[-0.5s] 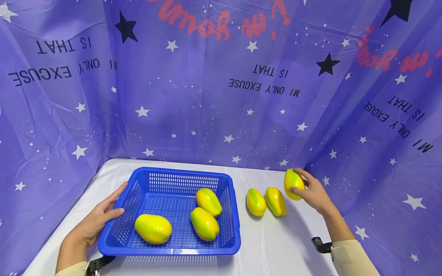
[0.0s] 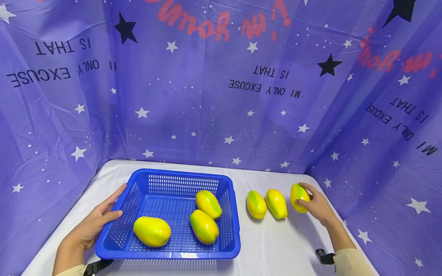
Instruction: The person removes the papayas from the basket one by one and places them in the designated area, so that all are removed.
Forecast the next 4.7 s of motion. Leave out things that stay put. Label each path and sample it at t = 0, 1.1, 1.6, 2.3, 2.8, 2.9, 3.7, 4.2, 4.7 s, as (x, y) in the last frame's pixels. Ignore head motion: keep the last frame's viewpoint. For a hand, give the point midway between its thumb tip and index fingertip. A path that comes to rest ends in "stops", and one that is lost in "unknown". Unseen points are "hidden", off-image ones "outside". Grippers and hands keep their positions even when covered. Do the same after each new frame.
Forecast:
yellow-green papaya: (300, 198) (296, 207) stops
right hand: (298, 193) (294, 202) (294, 201) (294, 193) (280, 176) (275, 174) (230, 165) (188, 173) (157, 188)

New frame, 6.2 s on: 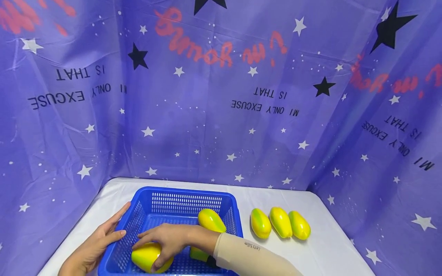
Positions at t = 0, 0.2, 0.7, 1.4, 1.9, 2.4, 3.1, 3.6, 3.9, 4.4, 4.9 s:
yellow-green papaya: (151, 257) (151, 257) (153, 248) (166, 227) (190, 211) (211, 208) (240, 213) (254, 229) (263, 242) (271, 263) (273, 264)
right hand: (139, 261) (140, 262) (141, 252) (156, 226) (181, 208) (204, 203) (234, 208) (250, 224) (258, 236) (266, 255) (268, 256)

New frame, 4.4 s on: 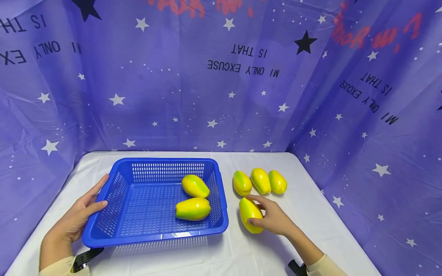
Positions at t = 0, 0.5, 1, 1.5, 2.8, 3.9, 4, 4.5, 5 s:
yellow-green papaya: (251, 215) (252, 216) (251, 216) (251, 216) (232, 227) stops
yellow-green papaya: (193, 209) (193, 209) (193, 209) (193, 209) (193, 209) (183, 206) (180, 206) (171, 205) (160, 207)
right hand: (247, 210) (248, 210) (248, 211) (249, 212) (209, 185) (178, 205) (175, 205) (163, 204) (153, 209)

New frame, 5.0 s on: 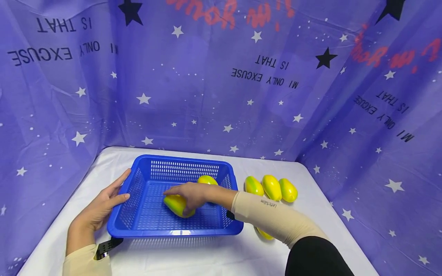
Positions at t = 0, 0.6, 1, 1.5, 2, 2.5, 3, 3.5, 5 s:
yellow-green papaya: (179, 205) (175, 206) (175, 199) (179, 186) (189, 177) (203, 174) (221, 177) (233, 180) (284, 201)
right hand: (171, 206) (166, 208) (166, 201) (169, 186) (179, 175) (194, 171) (211, 174) (223, 176) (275, 198)

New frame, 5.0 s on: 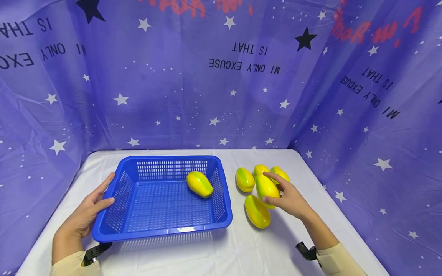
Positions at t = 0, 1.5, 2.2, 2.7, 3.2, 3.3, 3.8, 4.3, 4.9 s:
yellow-green papaya: (267, 191) (278, 208) (276, 208) (271, 207) stops
right hand: (263, 187) (271, 204) (272, 204) (271, 195) (255, 183) (251, 180) (223, 168) (190, 169) (181, 168)

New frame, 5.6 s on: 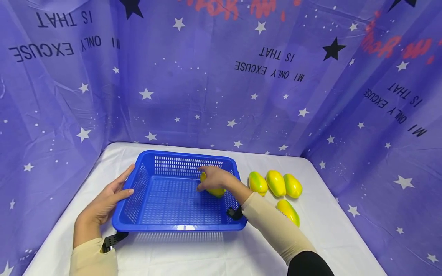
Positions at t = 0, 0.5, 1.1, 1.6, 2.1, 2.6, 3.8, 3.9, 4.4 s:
yellow-green papaya: (213, 184) (194, 193) (196, 194) (196, 185) (224, 172) (258, 177) (309, 212) (309, 215) (307, 221)
right hand: (196, 179) (185, 190) (187, 193) (188, 184) (220, 168) (255, 173) (309, 207) (309, 211) (306, 215)

